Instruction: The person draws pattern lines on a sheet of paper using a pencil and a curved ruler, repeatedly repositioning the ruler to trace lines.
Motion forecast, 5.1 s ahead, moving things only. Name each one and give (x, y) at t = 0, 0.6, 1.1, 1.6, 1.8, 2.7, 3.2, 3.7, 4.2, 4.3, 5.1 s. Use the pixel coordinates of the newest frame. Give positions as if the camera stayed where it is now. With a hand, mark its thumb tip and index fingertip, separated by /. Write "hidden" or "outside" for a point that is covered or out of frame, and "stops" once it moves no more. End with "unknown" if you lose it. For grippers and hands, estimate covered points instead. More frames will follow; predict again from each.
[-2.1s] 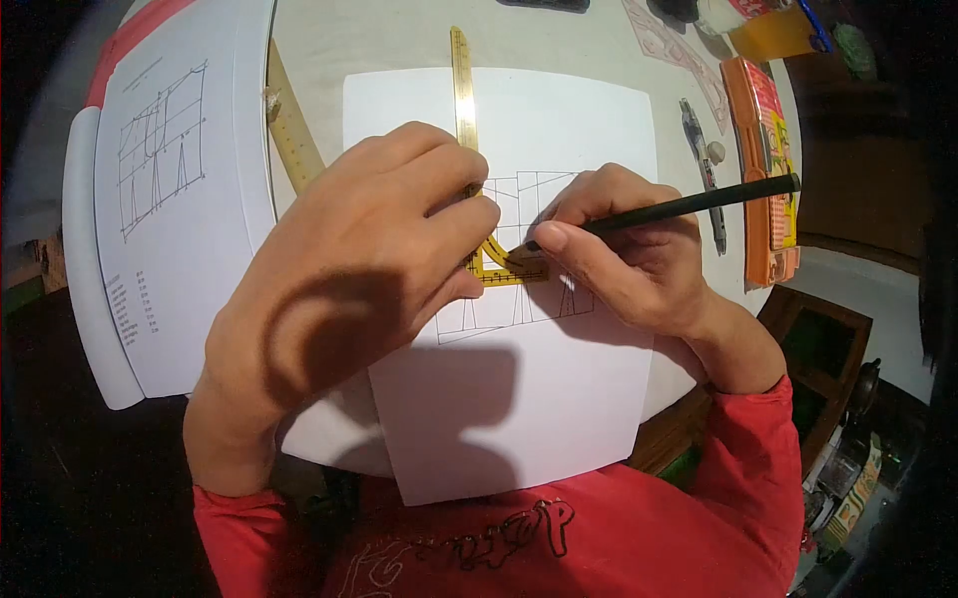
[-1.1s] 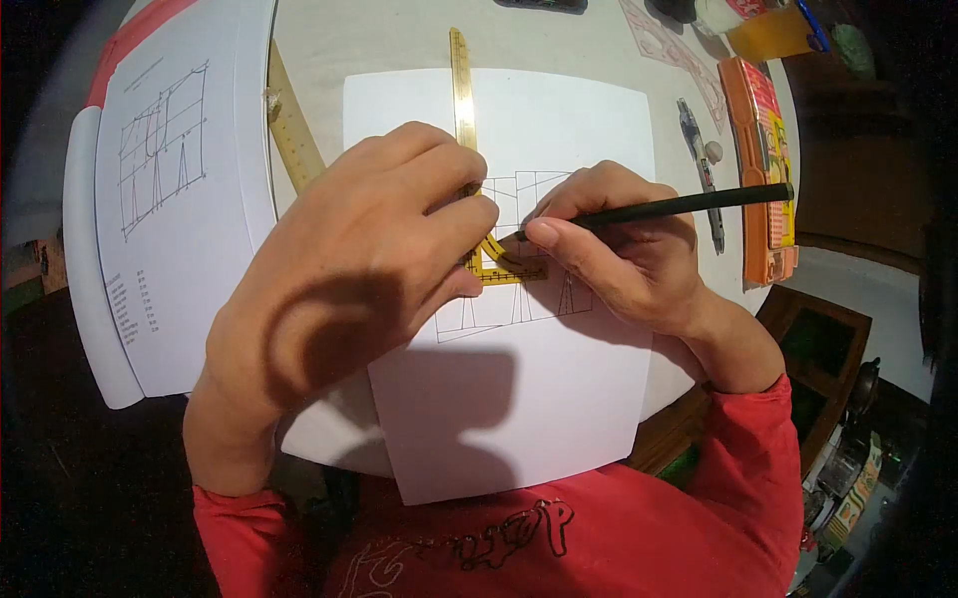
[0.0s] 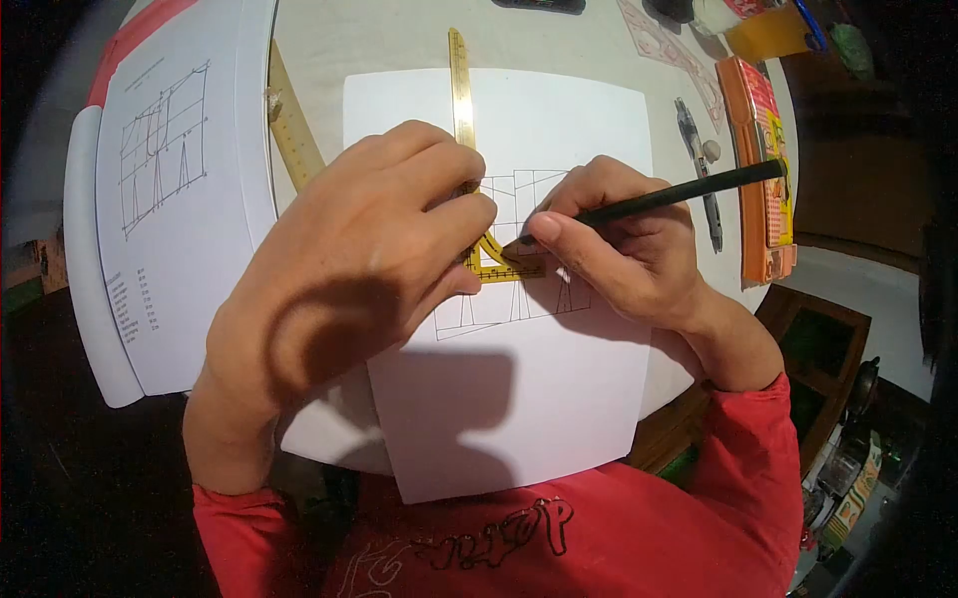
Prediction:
dark green pencil: (648, 202) (654, 193) (648, 157) (650, 153) (654, 158) (677, 209) (659, 178) (654, 209) stops
yellow L-shaped curved ruler: (467, 155) (470, 156) (446, 155) (445, 161) (450, 150) (434, 136) (435, 150) stops
left hand: (522, 297)/(461, 221) (516, 292)/(463, 217) (510, 330)/(434, 236) (492, 320)/(425, 243) (468, 282)/(430, 245) (447, 248)/(430, 226) (442, 257)/(423, 235) (446, 250)/(430, 232) stops
right hand: (534, 233)/(543, 239) (549, 224)/(555, 231) (577, 160)/(581, 169) (583, 157)/(580, 162) (586, 163)/(575, 157) (570, 230)/(575, 198) (555, 207)/(562, 196) (542, 239)/(549, 233) (539, 241)/(545, 235) stops

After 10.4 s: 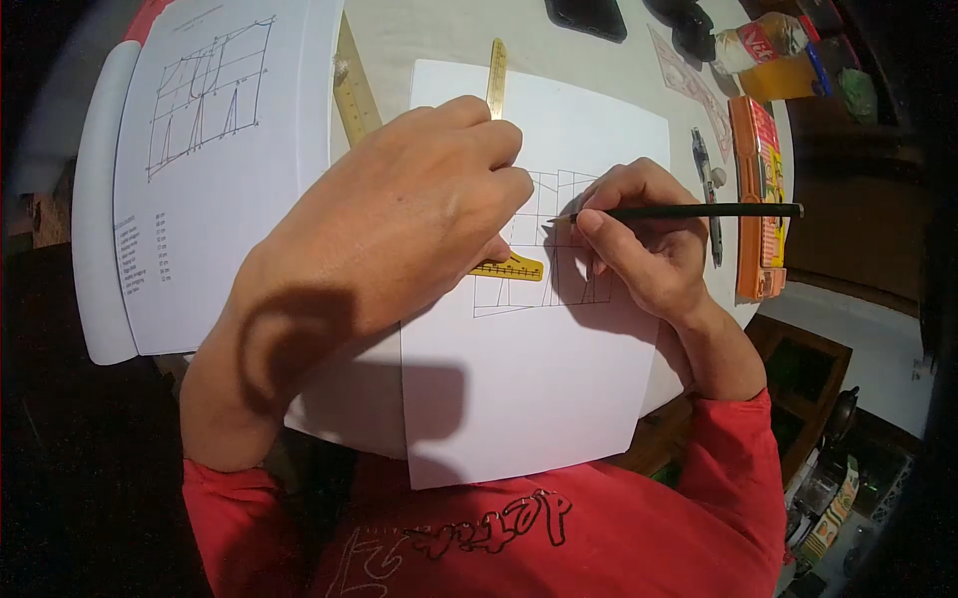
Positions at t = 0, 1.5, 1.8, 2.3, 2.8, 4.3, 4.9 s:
dark green pencil: (675, 211) (667, 211) (666, 213) (658, 233) (656, 236) (690, 190) (695, 174)
right hand: (578, 224)/(584, 219) (570, 228)/(573, 222) (569, 225)/(568, 215) (573, 213)/(554, 196) (571, 214)/(552, 193) (642, 140)/(601, 115) (648, 129)/(601, 107)

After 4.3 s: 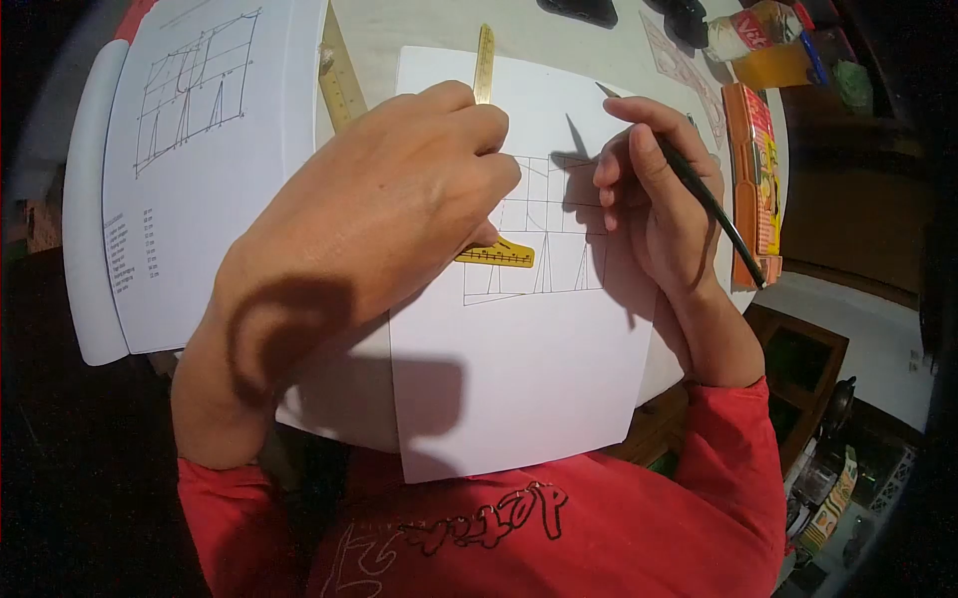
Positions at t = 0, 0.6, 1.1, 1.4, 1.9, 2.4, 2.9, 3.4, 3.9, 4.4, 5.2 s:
dark green pencil: (686, 175) (690, 158) (686, 154) (688, 151) (716, 211) (683, 206) (681, 219) (688, 206) (685, 191) (663, 231) (695, 218)
yellow L-shaped curved ruler: (481, 126) (481, 124) (481, 114) (480, 114) (481, 126) (481, 126) (486, 119) (479, 114) (486, 116) (488, 120) (538, 146)
left hand: (470, 217)/(470, 191) (476, 206)/(466, 192) (478, 219)/(470, 192) (477, 217)/(469, 191) (470, 222)/(475, 190) (476, 224)/(476, 189) (485, 195)/(471, 195) (481, 208)/(471, 196) (484, 204)/(477, 191) (472, 192)/(462, 178) (533, 242)/(528, 174)
right hand: (637, 124)/(595, 99) (643, 114)/(594, 91) (642, 113)/(595, 94) (640, 111)/(601, 93) (640, 199)/(639, 181) (585, 218)/(597, 218) (580, 224)/(595, 219) (600, 197)/(612, 193) (607, 182)/(615, 178) (592, 196)/(583, 167) (618, 176)/(611, 147)

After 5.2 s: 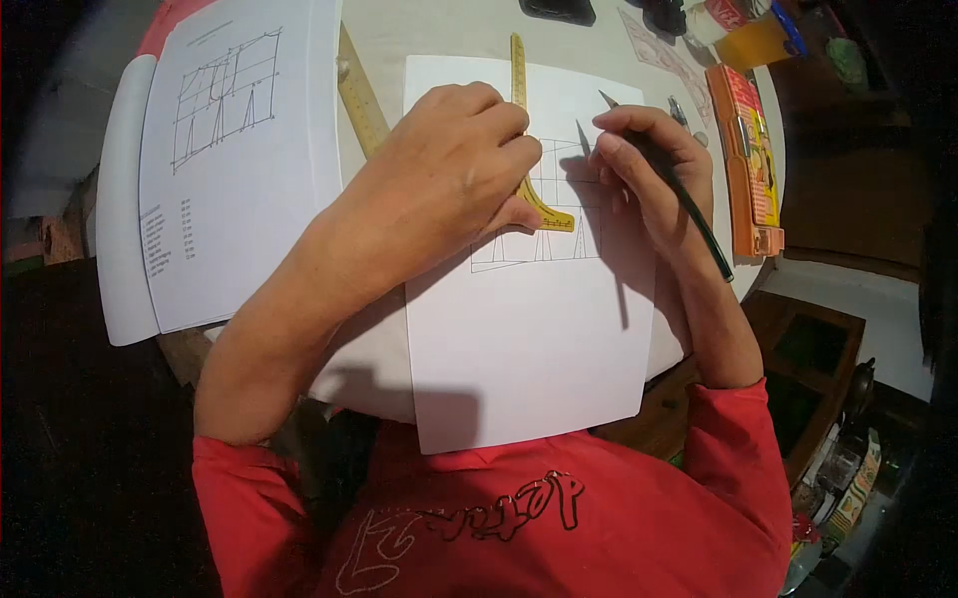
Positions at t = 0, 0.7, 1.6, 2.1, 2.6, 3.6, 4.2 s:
dark green pencil: (672, 181) (627, 240) (659, 234) (666, 233) stops
yellow L-shaped curved ruler: (522, 132) (525, 141) (547, 140) (550, 141) (547, 145) (577, 142) (599, 141)
left hand: (526, 217)/(516, 156) (517, 203)/(498, 151) (530, 186)/(527, 127) (527, 169)/(544, 118) (513, 169)/(534, 137) (536, 185)/(575, 152) (577, 212)/(619, 126)
right hand: (596, 150)/(588, 126) (565, 231)/(563, 204) (583, 238)/(588, 201) (593, 246)/(601, 207) (587, 245)/(596, 209) (588, 255)/(602, 223) (589, 253)/(603, 221)

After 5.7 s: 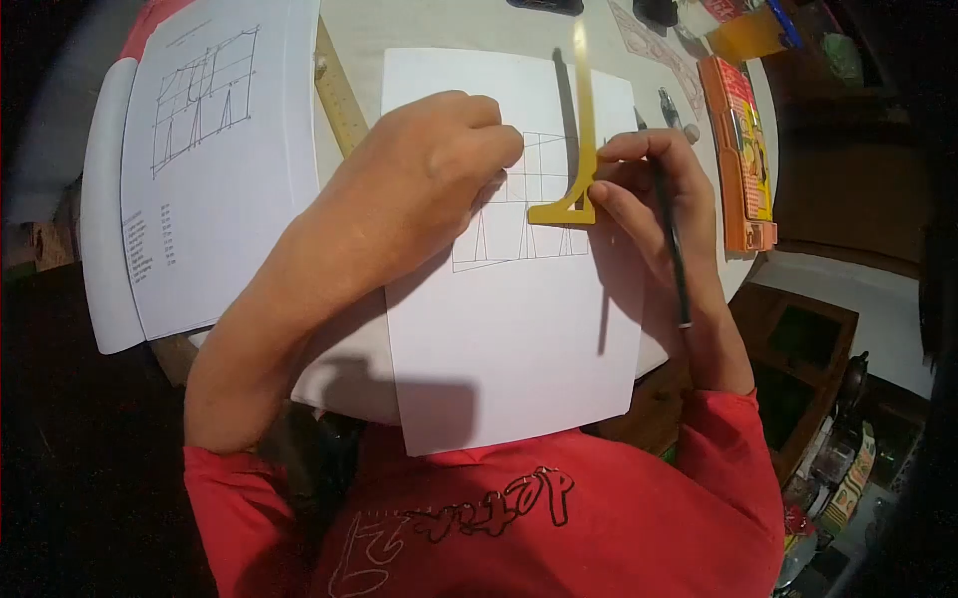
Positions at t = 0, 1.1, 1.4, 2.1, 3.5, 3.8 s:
dark green pencil: (665, 214) (632, 198) (630, 198) (630, 204) stops
yellow L-shaped curved ruler: (587, 135) (551, 127) (553, 129) stops
left hand: (494, 176)/(481, 177) (492, 203)/(474, 182) (500, 206)/(470, 186) (511, 207)/(477, 189) (493, 203)/(482, 186) (494, 200)/(485, 187)
right hand: (600, 190)/(613, 157) (563, 200)/(569, 167) (558, 200)/(563, 166) (561, 206)/(565, 179) (555, 208)/(559, 176) (555, 211)/(559, 180)

